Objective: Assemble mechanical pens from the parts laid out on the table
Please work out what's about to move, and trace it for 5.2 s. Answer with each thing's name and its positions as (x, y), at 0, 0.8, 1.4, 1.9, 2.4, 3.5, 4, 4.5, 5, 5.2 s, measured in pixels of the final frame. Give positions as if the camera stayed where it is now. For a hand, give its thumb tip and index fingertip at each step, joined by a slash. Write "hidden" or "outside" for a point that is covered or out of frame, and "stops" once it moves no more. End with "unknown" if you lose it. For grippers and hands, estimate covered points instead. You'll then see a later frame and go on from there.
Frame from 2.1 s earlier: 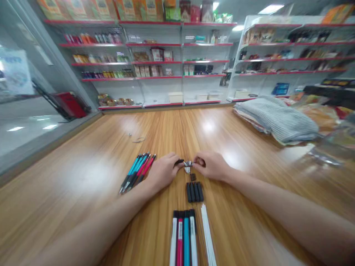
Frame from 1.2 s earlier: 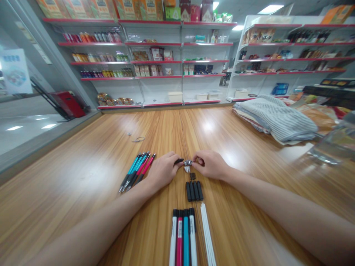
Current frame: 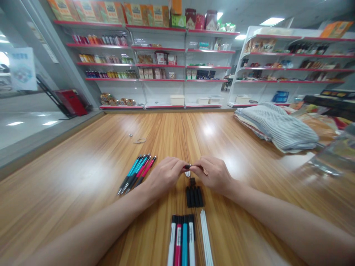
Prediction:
black rubber pen grip: (187, 167) (188, 167) (192, 166) (194, 165) (192, 166) (209, 181) (210, 194) (208, 198) stops
left hand: (187, 171)/(186, 170) (186, 172)/(184, 170) (186, 172)/(184, 171) (185, 172)/(185, 169) (185, 169)/(177, 172) (181, 170)/(175, 175) (181, 171)/(174, 175) (182, 173)/(176, 176) stops
right hand: (194, 169)/(197, 171) (193, 168)/(188, 164) (193, 169)/(189, 160) (195, 169)/(188, 162) (198, 166)/(191, 164) (213, 177)/(210, 177) (212, 191)/(208, 187) (209, 192)/(205, 188) (214, 202)/(214, 189) (211, 201)/(212, 188)

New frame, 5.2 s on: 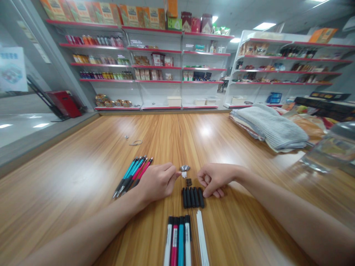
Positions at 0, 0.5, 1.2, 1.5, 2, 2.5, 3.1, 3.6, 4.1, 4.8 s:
small black pen connector: hidden hidden hidden (191, 172) (195, 180) stops
left hand: (178, 174)/(172, 179) (178, 175)/(172, 179) (183, 179)/(175, 181) (182, 180)/(174, 181) (182, 184)/(177, 185) (181, 188)/(179, 187) (182, 187)/(182, 185) (182, 187)/(182, 185) (182, 182)/(182, 181) (180, 177)/(179, 176)
right hand: (206, 201)/(208, 188) (203, 199)/(207, 189) (189, 181)/(189, 179) (192, 174)/(193, 175) (199, 179)/(195, 181) (197, 180)/(196, 177) (195, 180)/(195, 179) (194, 180)/(195, 179) (187, 184)/(189, 182) (192, 173)/(193, 174)

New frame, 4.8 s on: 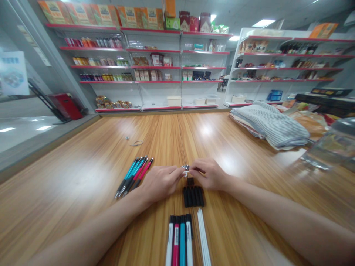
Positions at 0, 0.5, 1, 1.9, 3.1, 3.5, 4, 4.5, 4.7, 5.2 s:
pink pen barrel: hidden hidden hidden hidden hidden hidden (177, 166) (187, 163) (188, 163) (196, 158)
white pen refill: (186, 171) (186, 169) (228, 190) (219, 238) (207, 237) stops
left hand: (180, 176)/(180, 175) (180, 175)/(176, 177) (177, 171)/(179, 167) (176, 171)/(179, 167) (176, 171)/(179, 166) (164, 157)/(171, 155) (171, 158)/(175, 156) (181, 167)/(185, 165) (179, 165)/(184, 164) (166, 170)/(171, 168)
right hand: (192, 172)/(193, 174) (193, 171)/(193, 169) (227, 180)/(226, 180) (221, 246)/(239, 231) (211, 251)/(236, 236) (205, 151)/(210, 160) (188, 179)/(181, 168) (196, 162)/(193, 160) (197, 161)/(194, 160) (202, 155)/(199, 156)

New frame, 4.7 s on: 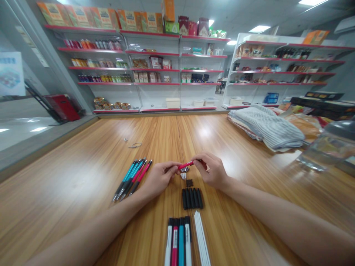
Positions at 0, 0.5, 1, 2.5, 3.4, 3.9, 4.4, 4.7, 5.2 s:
pink pen barrel: (187, 165) (195, 160) (195, 161) (196, 168) (195, 167) (195, 167) (195, 167) (192, 167) (189, 170)
small white pen plunger: hidden (164, 186) (163, 191) (179, 179) (179, 176) (180, 176) (181, 176) hidden hidden
left hand: (178, 167)/(183, 165) (165, 172)/(169, 170) (160, 190)/(164, 190) (179, 181)/(174, 186) (178, 180)/(176, 182) (178, 177)/(176, 180) (179, 178)/(178, 180) (183, 176)/(185, 172) (184, 177)/(187, 177)
right hand: (196, 163)/(193, 162) (201, 157)/(198, 157) (200, 158)/(198, 159) (199, 163)/(198, 165) (198, 163)/(197, 165) (198, 163)/(197, 164) (198, 163)/(197, 165) (198, 165)/(196, 165) (194, 171)/(190, 164)

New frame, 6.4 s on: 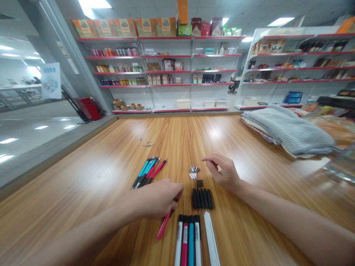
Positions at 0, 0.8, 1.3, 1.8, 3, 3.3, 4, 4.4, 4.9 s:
pink pen barrel: (166, 220) (168, 244) (172, 244) (173, 244) (174, 238) stops
pink pen with black grip: (155, 174) (155, 174) (155, 174) (155, 174) (163, 185) (165, 184) (189, 165) (182, 163) (183, 163)
left hand: (174, 204)/(179, 200) (173, 215)/(171, 225) (175, 213)/(174, 222) (176, 215)/(175, 222) (165, 176)/(157, 178) (167, 181)/(161, 185) (190, 165)/(196, 165) (185, 175)/(189, 167) (185, 171)/(187, 159)
right hand: (208, 163)/(202, 161) (208, 165)/(203, 163) (208, 165)/(202, 164) (207, 165)/(202, 164) (208, 165)/(203, 164) (208, 165)/(202, 164) (200, 176)/(193, 163) (199, 177)/(202, 176) (202, 170)/(206, 176)

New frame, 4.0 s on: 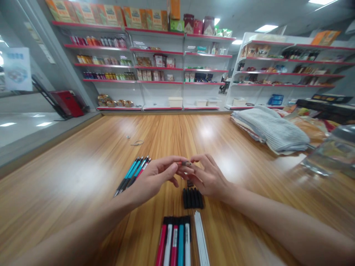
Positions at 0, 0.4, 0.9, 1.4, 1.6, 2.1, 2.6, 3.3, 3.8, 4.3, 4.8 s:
pink pen with black grip: (179, 166) (171, 164) (173, 163) (175, 164) (181, 168) (181, 172) (182, 174) (182, 172) (182, 174) (183, 175) (175, 171)
left hand: (179, 165)/(187, 164) (176, 175)/(180, 166) (175, 171)/(178, 159) (174, 166)/(175, 162) (176, 172)/(179, 170) (179, 177)/(179, 176) (178, 176)/(178, 179) (178, 175)/(178, 180) (177, 176)/(181, 179) (177, 177)/(180, 179) (168, 175)/(172, 176)
right hand: (191, 176)/(184, 163) (190, 177)/(192, 176) (192, 170)/(197, 175) (195, 166)/(200, 174) (194, 169)/(199, 176) (191, 172)/(197, 177) (191, 172)/(197, 179) (189, 173)/(195, 178) (189, 174)/(195, 178) (189, 175)/(194, 179) (194, 166)/(198, 172)

